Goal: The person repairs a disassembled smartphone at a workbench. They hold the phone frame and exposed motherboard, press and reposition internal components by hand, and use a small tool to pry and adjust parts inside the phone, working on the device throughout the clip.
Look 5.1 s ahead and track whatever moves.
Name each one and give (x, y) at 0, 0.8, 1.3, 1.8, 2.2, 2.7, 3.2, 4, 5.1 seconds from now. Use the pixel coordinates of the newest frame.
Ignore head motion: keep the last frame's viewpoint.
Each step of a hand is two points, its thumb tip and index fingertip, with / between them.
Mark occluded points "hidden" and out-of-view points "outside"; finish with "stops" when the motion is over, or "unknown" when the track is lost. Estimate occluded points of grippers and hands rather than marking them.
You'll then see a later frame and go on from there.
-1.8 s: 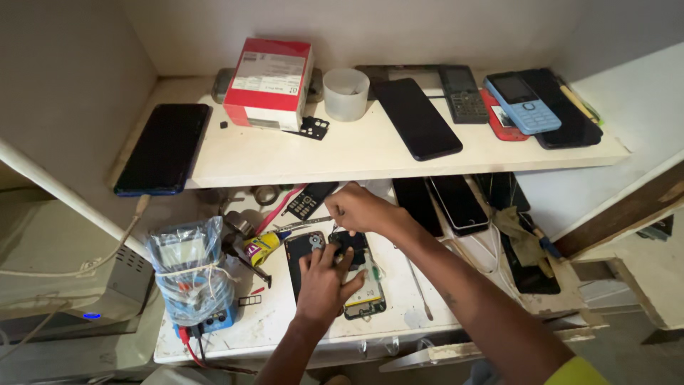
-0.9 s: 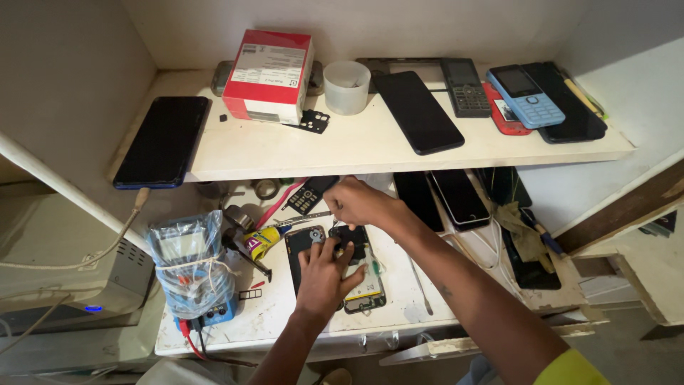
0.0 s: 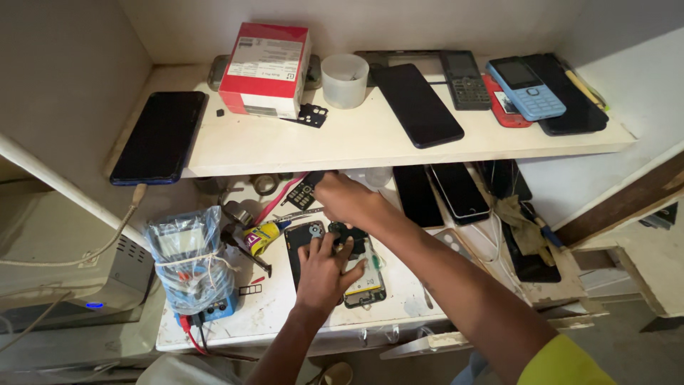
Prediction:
right hand: (336, 209)/(332, 208) (329, 210)/(324, 204) (339, 212)/(321, 195) (327, 209)/(325, 202) (332, 213)/(322, 203) (327, 215)/(326, 203) (330, 212)/(319, 203) (328, 213)/(313, 200) (329, 207)/(321, 206)

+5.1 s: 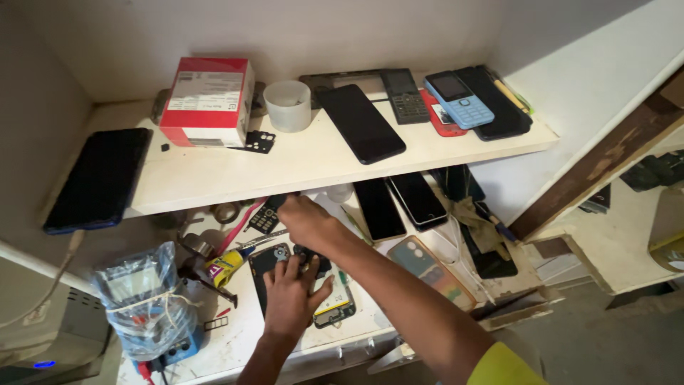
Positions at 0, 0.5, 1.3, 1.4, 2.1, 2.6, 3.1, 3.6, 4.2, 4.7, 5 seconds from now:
right hand: (298, 227)/(290, 226) (287, 230)/(279, 229) (292, 227)/(283, 227) (291, 225)/(284, 225) (284, 230)/(276, 230) (292, 229)/(286, 226) (293, 235)/(287, 228) (287, 226)/(279, 224) (284, 232)/(277, 230) (295, 235)/(288, 236) (289, 231)/(292, 226)

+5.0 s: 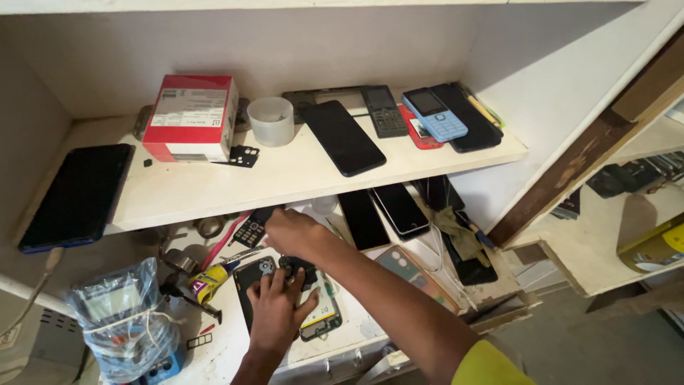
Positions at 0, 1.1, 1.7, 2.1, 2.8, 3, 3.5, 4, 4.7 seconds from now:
thin metal pry tool: hidden (338, 243) (338, 252) stops
left hand: (316, 295)/(301, 273) (309, 289)/(308, 266) (313, 288)/(309, 264) (313, 289)/(305, 265) (312, 287)/(302, 260) (310, 287)/(301, 258) (309, 286)/(295, 251) (317, 285)/(293, 259) (319, 299)/(292, 260)
right hand: (274, 245)/(278, 239) (343, 250)/(339, 244) (345, 273)/(331, 250) (345, 278)/(334, 254) (338, 281)/(329, 258) (331, 279)/(328, 259) (339, 275)/(331, 253) (347, 269)/(339, 250) (349, 266)/(340, 251)

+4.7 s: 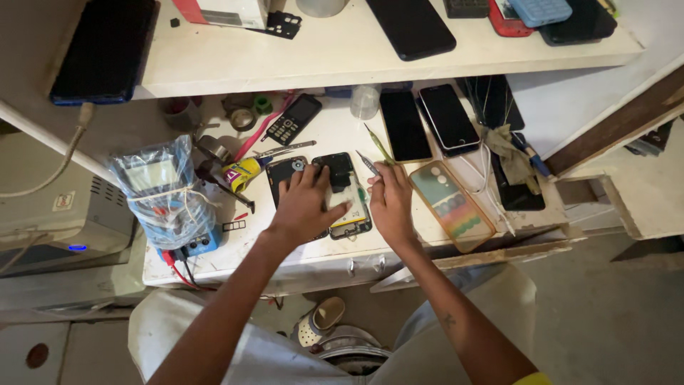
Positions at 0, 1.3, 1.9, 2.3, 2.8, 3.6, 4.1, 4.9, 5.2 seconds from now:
thin metal pry tool: (368, 164) (368, 164) (365, 166) (367, 167) (367, 168) (394, 193) (381, 214) stops
left hand: (347, 209)/(323, 169) (345, 233)/(322, 176) stops
right hand: (381, 180)/(373, 164) (380, 180)/(373, 164) (378, 184)/(370, 166) (379, 184)/(370, 166) (378, 185)/(370, 167) (393, 197)/(392, 191) (382, 223)/(376, 215) stops

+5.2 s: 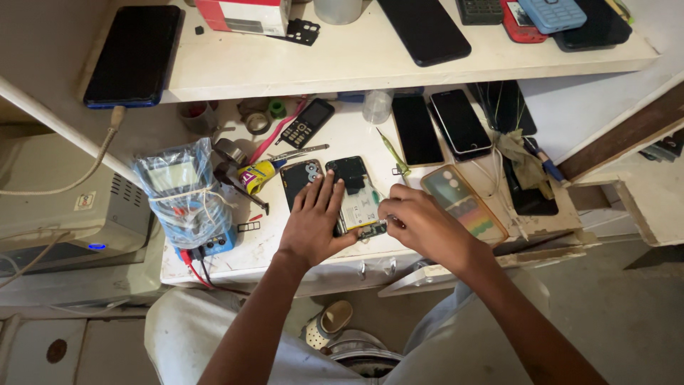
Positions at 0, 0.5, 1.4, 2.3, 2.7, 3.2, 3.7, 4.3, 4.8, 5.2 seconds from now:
left hand: (357, 232)/(338, 180) (356, 234)/(338, 180) (357, 232)/(337, 180) (360, 231)/(338, 180) (358, 233)/(338, 181) (357, 232)/(336, 180) (358, 234)/(339, 181) (356, 228)/(342, 178) (353, 245)/(354, 235) (354, 244)/(355, 231)
right hand: (389, 226)/(385, 219) (389, 225)/(385, 219) (367, 211)/(373, 212) (369, 210)/(371, 211) (372, 210)/(379, 207) (381, 214)/(377, 207) (373, 217)/(377, 217) (376, 216)/(365, 206) (373, 218)/(358, 206) (375, 211)/(376, 209)

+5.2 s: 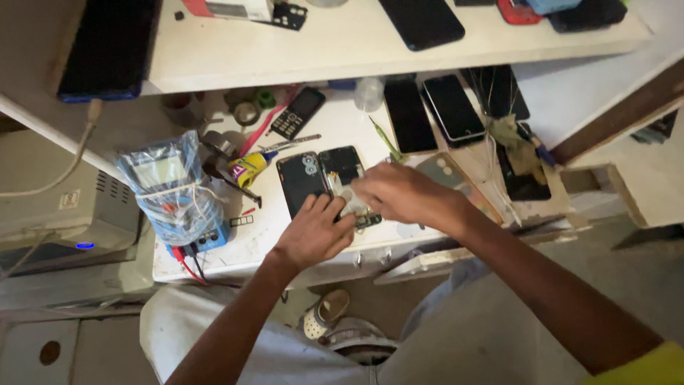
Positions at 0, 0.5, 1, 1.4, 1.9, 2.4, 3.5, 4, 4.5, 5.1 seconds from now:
right hand: (370, 201)/(370, 199) (364, 200)/(371, 200) (361, 201)/(368, 199) (362, 201)/(362, 197) (367, 209)/(357, 197) (361, 202)/(365, 200) (363, 193)/(366, 183) (368, 199)/(374, 197) (368, 200)/(358, 190) (369, 198)/(369, 189)

